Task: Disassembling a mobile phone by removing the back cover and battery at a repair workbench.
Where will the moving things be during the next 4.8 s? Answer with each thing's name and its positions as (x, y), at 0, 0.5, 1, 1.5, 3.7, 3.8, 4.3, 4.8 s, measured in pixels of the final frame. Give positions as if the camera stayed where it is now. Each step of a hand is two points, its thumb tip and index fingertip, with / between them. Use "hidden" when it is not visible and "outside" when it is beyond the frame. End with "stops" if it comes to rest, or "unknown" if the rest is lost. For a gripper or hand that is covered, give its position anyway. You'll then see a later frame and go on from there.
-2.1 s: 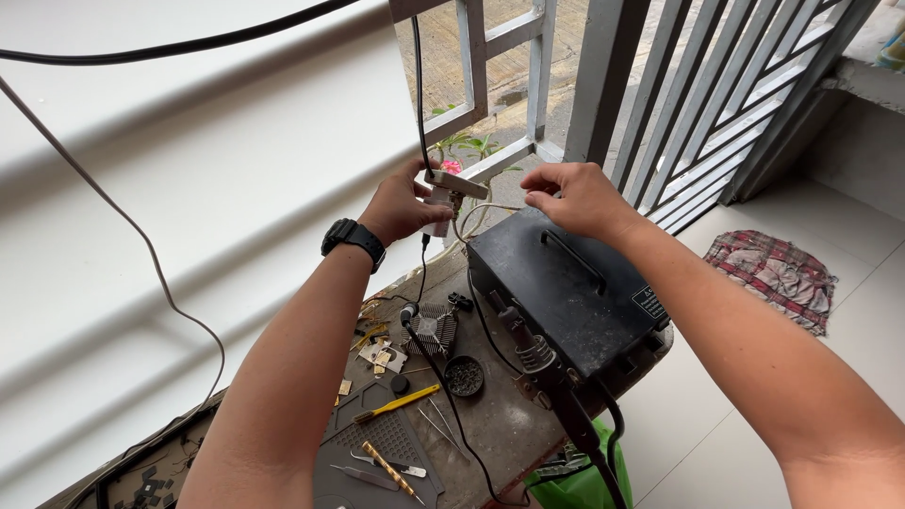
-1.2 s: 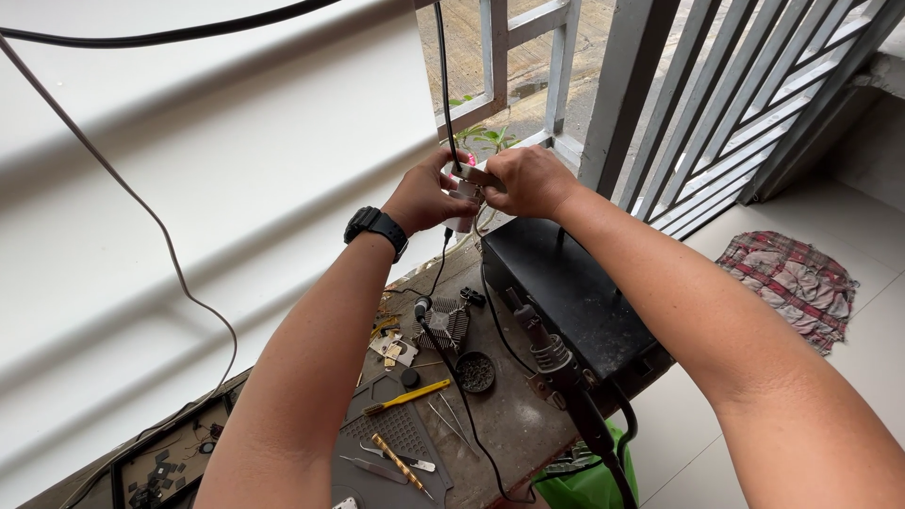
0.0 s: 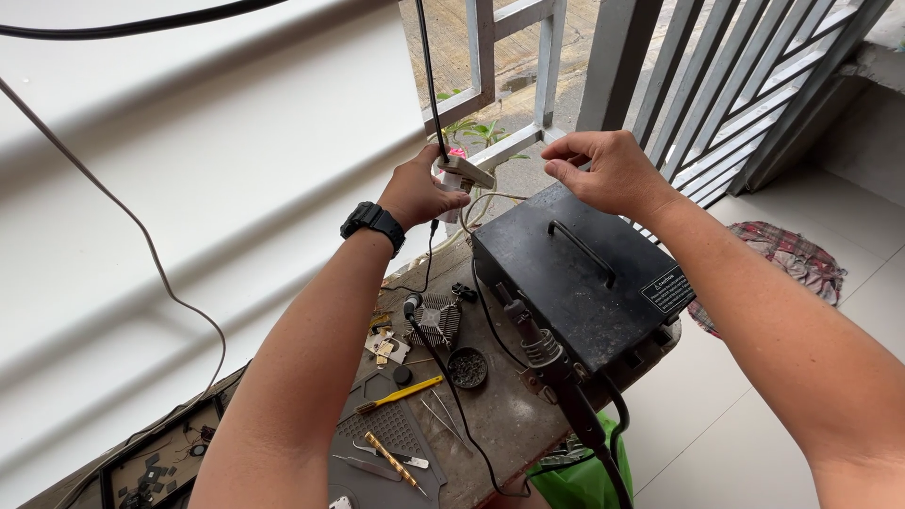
left hand: (471, 201)/(450, 155) (464, 200)/(441, 154) (416, 215)/(395, 174) outside outside outside outside outside
right hand: (548, 162)/(543, 157) (557, 171)/(550, 170) (554, 188)/(545, 185) outside unknown

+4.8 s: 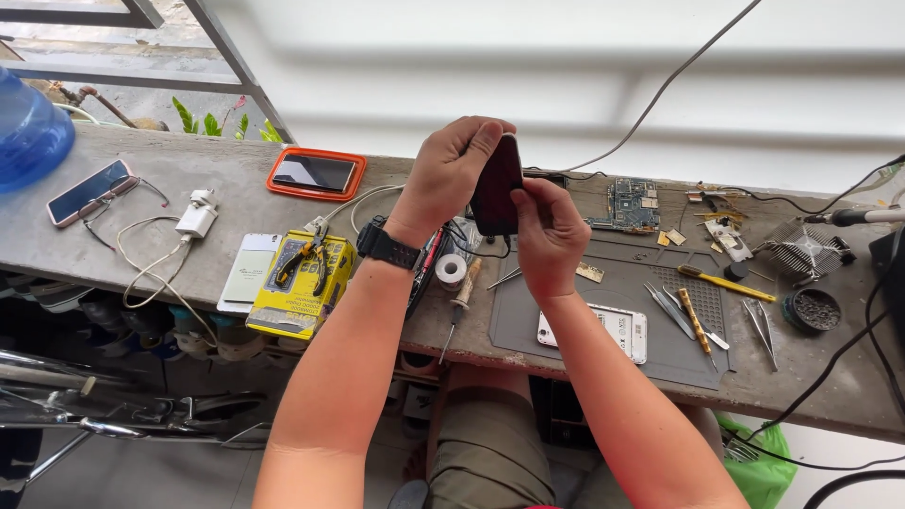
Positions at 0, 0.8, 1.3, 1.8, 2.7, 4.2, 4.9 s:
pink smartphone with cracked black screen: (496, 184) (490, 187) (486, 186) (484, 188) (481, 190) (514, 174) (366, 219)
left hand: (495, 122)/(513, 124) (479, 111)/(514, 141) (467, 105)/(511, 145) (456, 106)/(510, 148) (448, 110)/(511, 150) (533, 216)/(480, 142) (360, 220)/(414, 168)
right hand: (521, 190)/(526, 183) (518, 196)/(526, 187) (515, 197)/(523, 188) (513, 200)/(522, 190) (513, 204)/(521, 195) (575, 231)/(581, 215) (461, 272)/(457, 258)

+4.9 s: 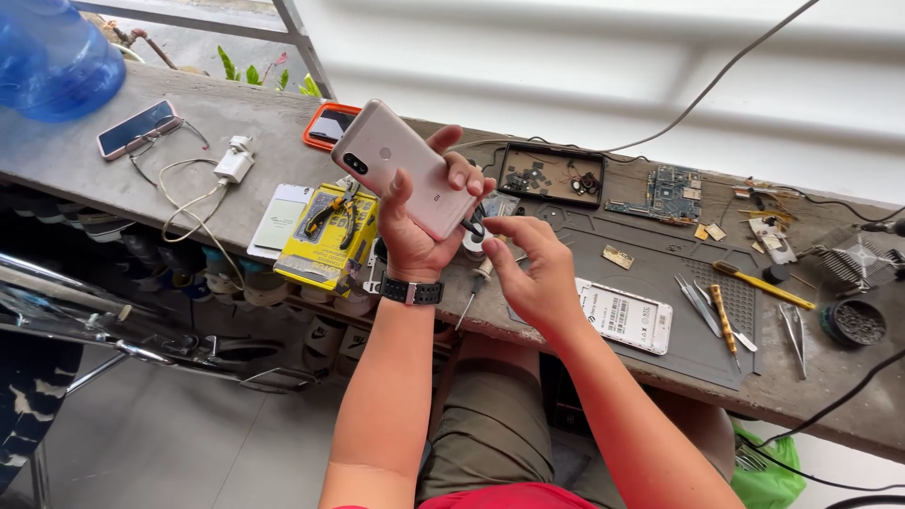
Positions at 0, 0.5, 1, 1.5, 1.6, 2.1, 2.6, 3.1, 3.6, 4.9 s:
pink smartphone with cracked black screen: (404, 170) (408, 170) (424, 165) (445, 151) (466, 143) (510, 161) (496, 158) (500, 159) (499, 158) (493, 165)
left hand: (397, 174)/(455, 128) (400, 174)/(448, 159) (425, 173)/(465, 153) (426, 156)/(460, 113) (474, 162)/(469, 118) (499, 177)/(492, 144) (471, 169)/(477, 144) (479, 169)/(481, 144) (479, 169)/(478, 140) (470, 177)/(468, 145)
right hand: (491, 239)/(488, 224) (466, 229)/(467, 234) (478, 225)/(473, 232) (487, 221)/(493, 191) (485, 220)/(492, 186) (527, 200)/(526, 175) (520, 197)/(521, 173) (524, 193)/(523, 170) (525, 193)/(525, 169) (519, 201)/(516, 180)

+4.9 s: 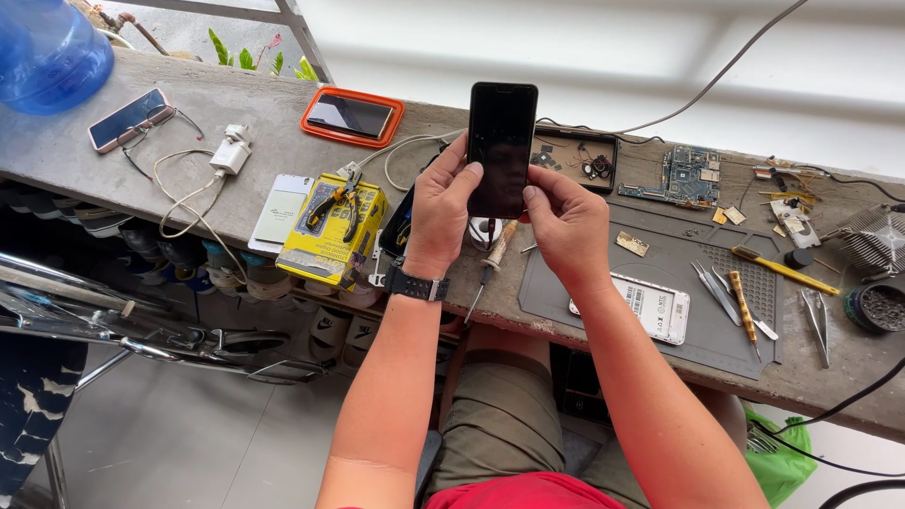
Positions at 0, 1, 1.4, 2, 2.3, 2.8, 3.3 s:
pink smartphone with cracked black screen: (501, 150) (498, 157) (498, 158) (493, 158) (489, 153) (464, 143) (420, 151)
left hand: (477, 163)/(474, 128) (468, 162)/(474, 136) (467, 164)/(474, 139) (463, 165)/(470, 138) (458, 163)/(462, 133) (501, 172)/(447, 133) (458, 150)/(419, 148)
right hand: (529, 187)/(526, 165) (522, 190)/(519, 172) (515, 191)/(515, 174) (508, 193)/(512, 174) (510, 196)/(516, 173) (491, 196)/(498, 169) (472, 215)/(472, 215)

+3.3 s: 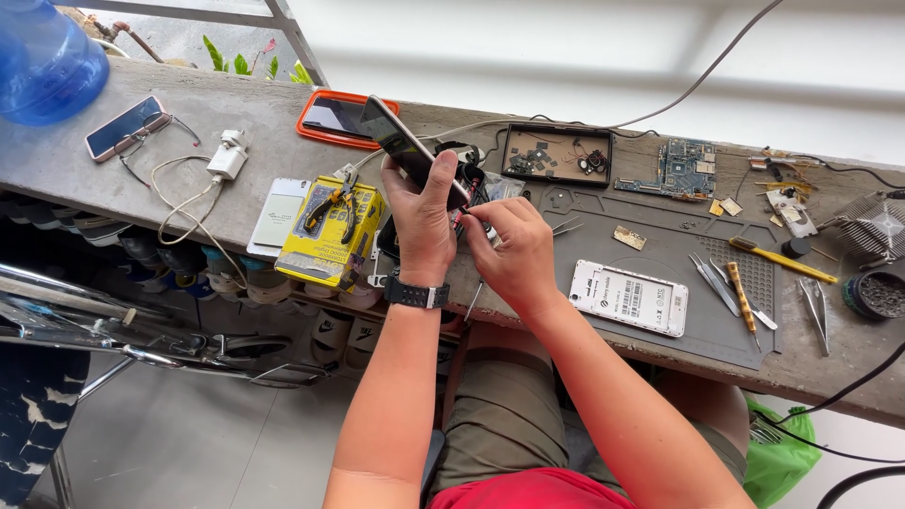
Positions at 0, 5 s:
pink smartphone with cracked black screen: (413, 153) (284, 148)
left hand: (450, 151)/(412, 150) (275, 162)/(275, 164)

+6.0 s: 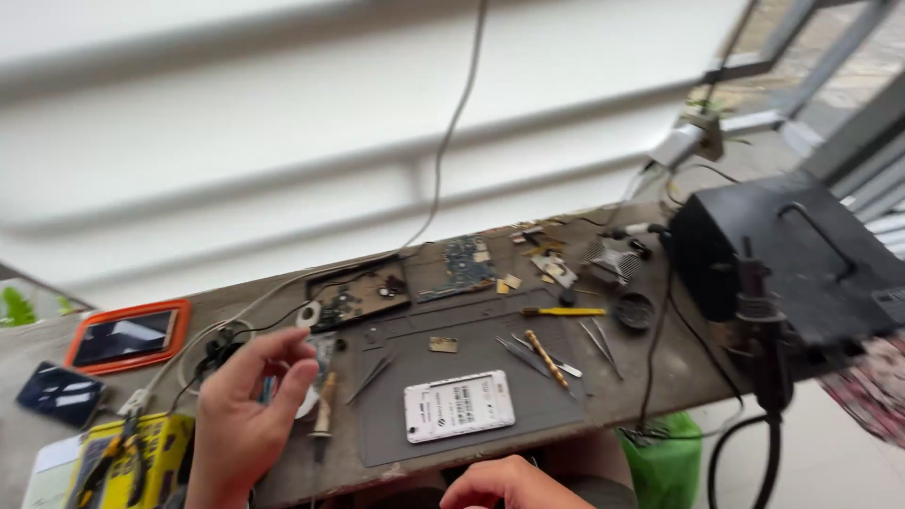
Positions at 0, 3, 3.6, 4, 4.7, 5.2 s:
left hand: (310, 366)/(306, 332) (463, 458)/(460, 441) (456, 506)/(458, 487) outside outside outside
right hand: outside (749, 139)/(746, 105) (647, 468)/(625, 424) outside/(414, 507) outside outside

